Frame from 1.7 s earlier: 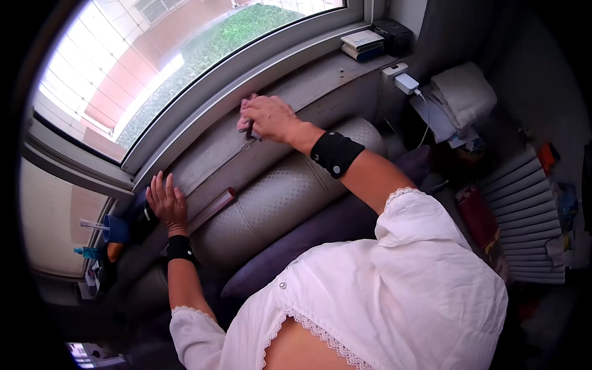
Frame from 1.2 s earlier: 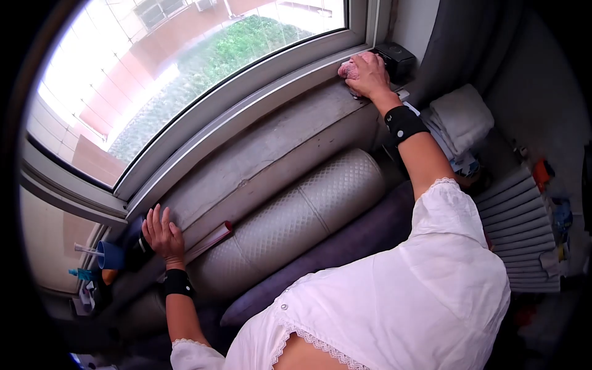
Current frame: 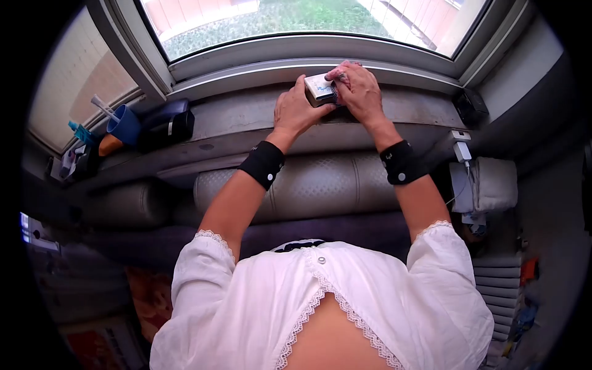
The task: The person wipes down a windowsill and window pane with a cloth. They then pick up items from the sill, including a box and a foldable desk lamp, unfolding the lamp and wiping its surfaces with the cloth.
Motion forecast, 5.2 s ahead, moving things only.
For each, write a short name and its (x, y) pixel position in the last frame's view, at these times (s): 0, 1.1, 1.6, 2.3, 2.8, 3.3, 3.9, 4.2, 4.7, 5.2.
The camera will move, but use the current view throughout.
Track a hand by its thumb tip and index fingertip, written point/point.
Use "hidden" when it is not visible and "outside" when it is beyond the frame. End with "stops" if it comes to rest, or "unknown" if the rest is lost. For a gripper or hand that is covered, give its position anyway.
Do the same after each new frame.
pink cleaning cloth: (339, 75) (342, 77) (302, 104) (283, 101) (311, 104) (307, 78) (308, 107) (310, 103) (302, 97) (301, 101)
white and blue foldable desk lamp: (320, 91) (320, 89) (339, 84) (324, 91) (327, 86) (333, 88) (333, 90) (334, 92) (329, 86) (333, 93)
left hand: (332, 107)/(304, 79) (328, 107)/(304, 86) (317, 109)/(304, 87) (268, 84)/(276, 76) (305, 99)/(301, 92) (307, 79)/(301, 76) (308, 110)/(298, 100) (322, 114)/(307, 84) (318, 105)/(302, 77) (314, 98)/(316, 84)
right hand: (337, 80)/(333, 74) (339, 79)/(337, 71) (303, 91)/(299, 87) (332, 101)/(338, 67) (329, 96)/(343, 68) (338, 98)/(345, 73) (337, 97)/(347, 75) (339, 99)/(346, 77) (353, 72)/(351, 69) (370, 66)/(353, 65)

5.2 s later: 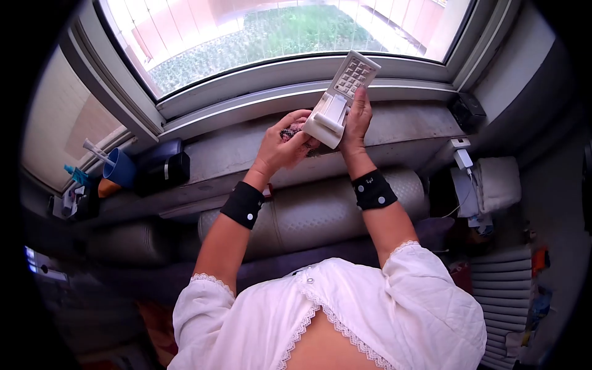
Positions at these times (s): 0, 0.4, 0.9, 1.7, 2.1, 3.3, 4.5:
pink cleaning cloth: (296, 135) (297, 160) (294, 158) (282, 155) (281, 157) (281, 162) (278, 161)
white and blue foldable desk lamp: (327, 120) (319, 124) (316, 121) (289, 121) (292, 122) (290, 129) (291, 128)
left hand: (308, 131)/(310, 115) (311, 135)/(305, 105) (300, 118)/(305, 108) (274, 103)/(297, 106) (276, 105)/(294, 106) (272, 111)/(291, 116) (276, 113)/(297, 118)
right hand: (363, 88)/(345, 88) (334, 83)/(323, 87) (331, 86)/(324, 84) (358, 68)/(348, 63) (333, 50)/(328, 54) (292, 136)/(297, 116) (291, 143)/(293, 121)

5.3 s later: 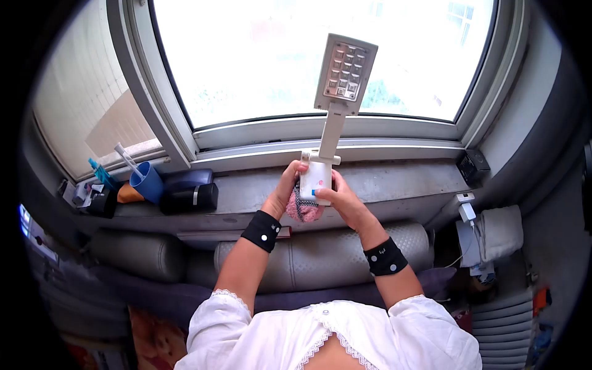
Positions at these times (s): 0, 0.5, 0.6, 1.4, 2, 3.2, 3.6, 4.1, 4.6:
left hand: (303, 164)/(321, 170) (303, 166)/(321, 171) (303, 166)/(320, 170) (302, 165)/(317, 169) (304, 162)/(321, 170) (303, 150)/(323, 157) (304, 151)/(324, 159) (303, 150)/(325, 160) (309, 160)/(330, 173)
right hand: (316, 191)/(321, 171) (316, 194)/(321, 172) (316, 196)/(322, 171) (314, 195)/(320, 171) (320, 192)/(322, 168) (372, 129)/(355, 123) (397, 101)/(389, 93) (381, 107)/(383, 99) (343, 142)/(332, 146)

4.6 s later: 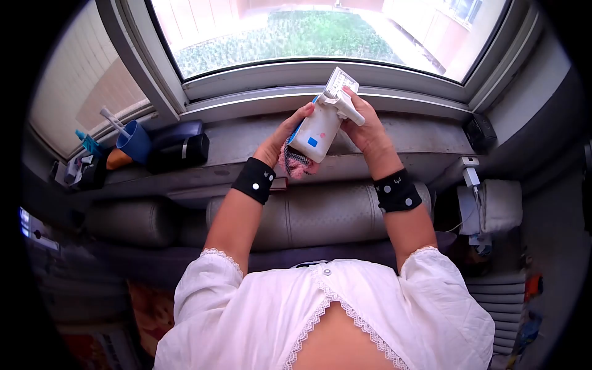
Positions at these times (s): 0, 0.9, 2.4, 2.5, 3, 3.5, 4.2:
pink cleaning cloth: (298, 163) (332, 274) (377, 256) (405, 274) (329, 278) (376, 282) (380, 289)
white and blue foldable desk lamp: (316, 129) (327, 218) (324, 250) (333, 249) (330, 207) (317, 241) (339, 279)
left hand: (309, 103)/(331, 120) (309, 224)/(338, 218) (278, 253)/(326, 209) (287, 241)/(340, 209) (298, 225)/(343, 214) (264, 232)/(330, 204) (322, 273)/(363, 238)
right hand: (346, 87)/(334, 91) (330, 273)/(328, 267) (377, 250)/(376, 236) (400, 274)/(409, 250) (326, 276)/(322, 270) (369, 286)/(372, 282) (369, 290)/(377, 288)

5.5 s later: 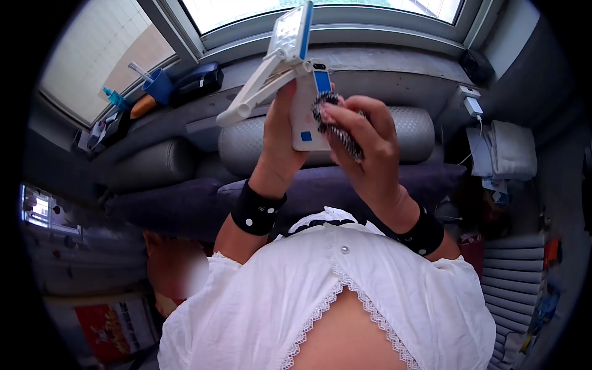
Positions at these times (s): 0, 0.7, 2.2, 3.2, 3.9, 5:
pink cleaning cloth: (335, 122) hidden (325, 148) (456, 153) (429, 144) (395, 171)
white and blue foldable desk lamp: (311, 106) (328, 116) (315, 101) (381, 156) (352, 155) (355, 131)
left hand: (284, 80)/(314, 75) (315, 87)/(308, 81) (291, 97)/(310, 89) (393, 117)/(397, 116) (378, 117)/(367, 91) (347, 88)/(386, 102)
right hand: (332, 130)/(330, 108) (329, 91)/(341, 75) (314, 152)/(318, 139) (445, 139)/(451, 133) (402, 126)/(423, 119) (366, 187)/(385, 166)

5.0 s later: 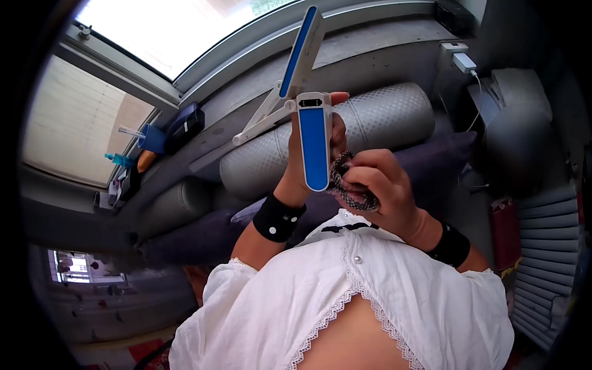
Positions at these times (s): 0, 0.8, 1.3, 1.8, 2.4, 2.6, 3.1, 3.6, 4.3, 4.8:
pink cleaning cloth: (350, 183) (314, 181) (332, 112) (280, 60) (272, 65) stops
white and blue foldable desk lamp: (314, 142) (304, 146) (291, 151) (268, 153) (276, 155) (297, 150) (294, 156) (302, 165) (312, 168) (326, 156)
left hand: (286, 103)/(344, 97) (274, 112)/(334, 99) (257, 119)/(319, 105) (238, 126)/(291, 110) (261, 124)/(304, 122) (266, 119)/(286, 111) (269, 140)/(283, 125) (275, 140)/(291, 127) (286, 132)/(306, 125) (315, 125)/(327, 136)
right hand: (339, 199)/(349, 175) (311, 186)/(319, 167) (330, 106)/(337, 97) (289, 68)/(286, 44) (273, 150)/(270, 114) (279, 147)/(279, 101) (286, 168)/(270, 119) (292, 172)/(278, 132) (311, 175)/(315, 98) (329, 144)/(322, 115)

